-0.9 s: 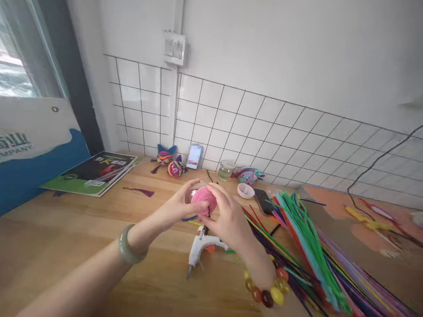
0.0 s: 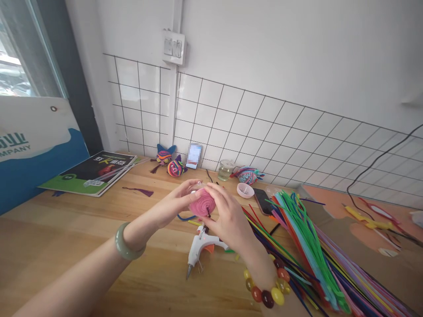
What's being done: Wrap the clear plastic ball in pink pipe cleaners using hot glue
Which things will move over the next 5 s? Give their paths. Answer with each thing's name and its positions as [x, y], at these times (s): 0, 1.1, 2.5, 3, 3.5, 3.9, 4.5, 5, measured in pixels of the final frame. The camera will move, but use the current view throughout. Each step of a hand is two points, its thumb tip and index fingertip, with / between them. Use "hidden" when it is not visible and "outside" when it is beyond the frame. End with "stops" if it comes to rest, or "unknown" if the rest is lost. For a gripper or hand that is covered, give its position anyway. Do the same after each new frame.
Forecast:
clear plastic ball with pink pipe cleaner and tassel: [202, 202] [198, 203] [196, 198] [197, 200] [193, 190] [189, 188] [182, 181] [184, 181]
white hot glue gun: [202, 244] [202, 244] [202, 244] [202, 244] [202, 244] [202, 240] [210, 223] [244, 190]
left hand: [202, 191]/[203, 183] [199, 192]/[201, 184] [199, 194]/[200, 180] [198, 195]/[201, 181] [191, 183]/[194, 173] [185, 180]/[191, 169] [176, 176]/[184, 162] [180, 178]/[183, 161]
right hand: [202, 212]/[203, 187] [200, 213]/[198, 192] [226, 196]/[218, 191] [235, 195]/[225, 188] [226, 201]/[222, 206] [212, 251]/[220, 242] [217, 234]/[213, 229] [244, 198]/[231, 197]

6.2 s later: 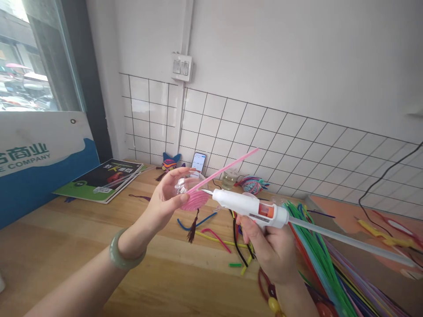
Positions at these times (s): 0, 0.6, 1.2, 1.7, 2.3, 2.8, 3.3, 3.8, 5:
right hand: [242, 216]/[239, 222] [240, 217]/[239, 218] [241, 218]/[240, 218] [243, 219]/[239, 212] stops

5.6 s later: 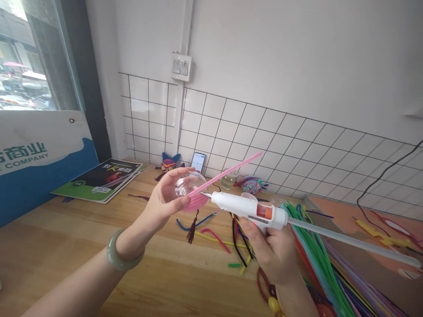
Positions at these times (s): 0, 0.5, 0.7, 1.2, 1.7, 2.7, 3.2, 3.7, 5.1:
clear plastic ball with pink pipe cleaner and tassel: [192, 192] [191, 191] [188, 189] [187, 187] [196, 198] [202, 206] [202, 206] [201, 206] [209, 203]
white hot glue gun: [247, 209] [256, 205] [252, 201] [200, 250] [203, 255] stops
left hand: [190, 197]/[190, 170] [188, 196]/[189, 170] [186, 193]/[186, 168] [187, 188]/[186, 168] [200, 204]/[200, 180] [205, 214]/[210, 187] [203, 214]/[208, 187] [202, 213]/[207, 186] [195, 189]/[205, 182]
right hand: [241, 220]/[238, 214] [251, 215]/[248, 227] [252, 209]/[244, 224] [201, 263]/[211, 262] [239, 212]/[231, 207] [230, 212]/[220, 207] [229, 213]/[218, 211] [227, 213]/[217, 212] [204, 220]/[218, 192]

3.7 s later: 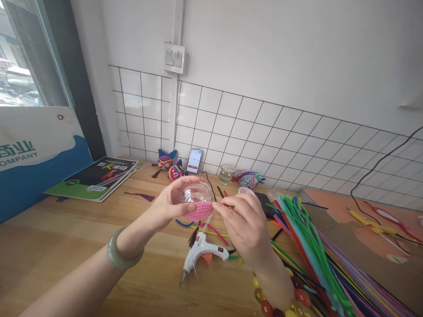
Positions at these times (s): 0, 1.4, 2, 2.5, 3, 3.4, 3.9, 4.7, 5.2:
clear plastic ball with pink pipe cleaner and tassel: [196, 202] [205, 198] [205, 202] [201, 206] [198, 208] [197, 208] [197, 206] [202, 209] [205, 212]
left hand: [198, 208]/[202, 181] [191, 185]/[200, 178] [192, 185]/[203, 184] [198, 197]/[201, 187] [198, 199]/[200, 188] [198, 200]/[199, 188] [199, 200]/[198, 186] [200, 200]/[202, 190] [202, 203]/[204, 192]
right hand: [223, 208]/[213, 206] [201, 215]/[214, 186] [206, 214]/[208, 191] [204, 216]/[200, 198] [205, 216]/[197, 197] [203, 217]/[196, 198] [204, 221]/[209, 190] [221, 198]/[222, 187] [214, 205]/[214, 196]

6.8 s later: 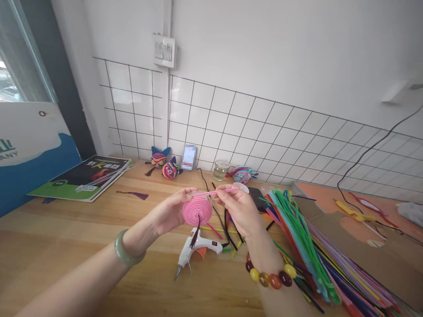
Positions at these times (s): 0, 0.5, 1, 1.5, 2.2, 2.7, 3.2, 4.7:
left hand: [194, 196]/[197, 191] [194, 199]/[196, 186] [190, 202]/[195, 185] [190, 204]/[195, 186] [191, 202]/[195, 184] [197, 204]/[195, 184] [200, 206]/[197, 187] [196, 203]/[196, 187]
right hand: [218, 190]/[216, 191] [220, 195]/[223, 195] [221, 200]/[221, 196] [220, 198]/[223, 194] [208, 207]/[211, 183] [214, 192]/[206, 182] [206, 198]/[204, 187] [200, 197]/[201, 186]

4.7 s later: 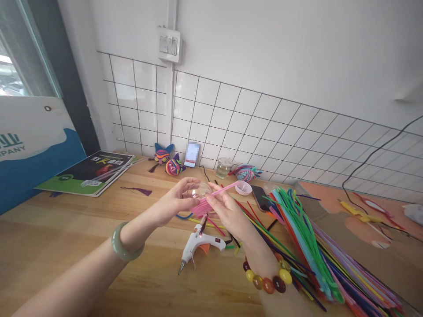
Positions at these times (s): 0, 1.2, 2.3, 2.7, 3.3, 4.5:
clear plastic ball with pink pipe cleaner and tassel: [201, 199] [199, 200] [177, 173] [176, 172] [182, 176] [183, 177]
white hot glue gun: [198, 240] [198, 240] [196, 233] [223, 194] [233, 186] [229, 189]
left hand: [201, 199]/[200, 184] [205, 200]/[199, 185] [169, 164]/[176, 159] [171, 167]/[177, 157] [182, 179]/[179, 160] [185, 181]/[181, 160]
right hand: [205, 194]/[206, 183] [210, 192]/[203, 183] [205, 242]/[209, 239] [225, 198]/[223, 206] [233, 197]/[228, 197] [229, 202]/[228, 197]

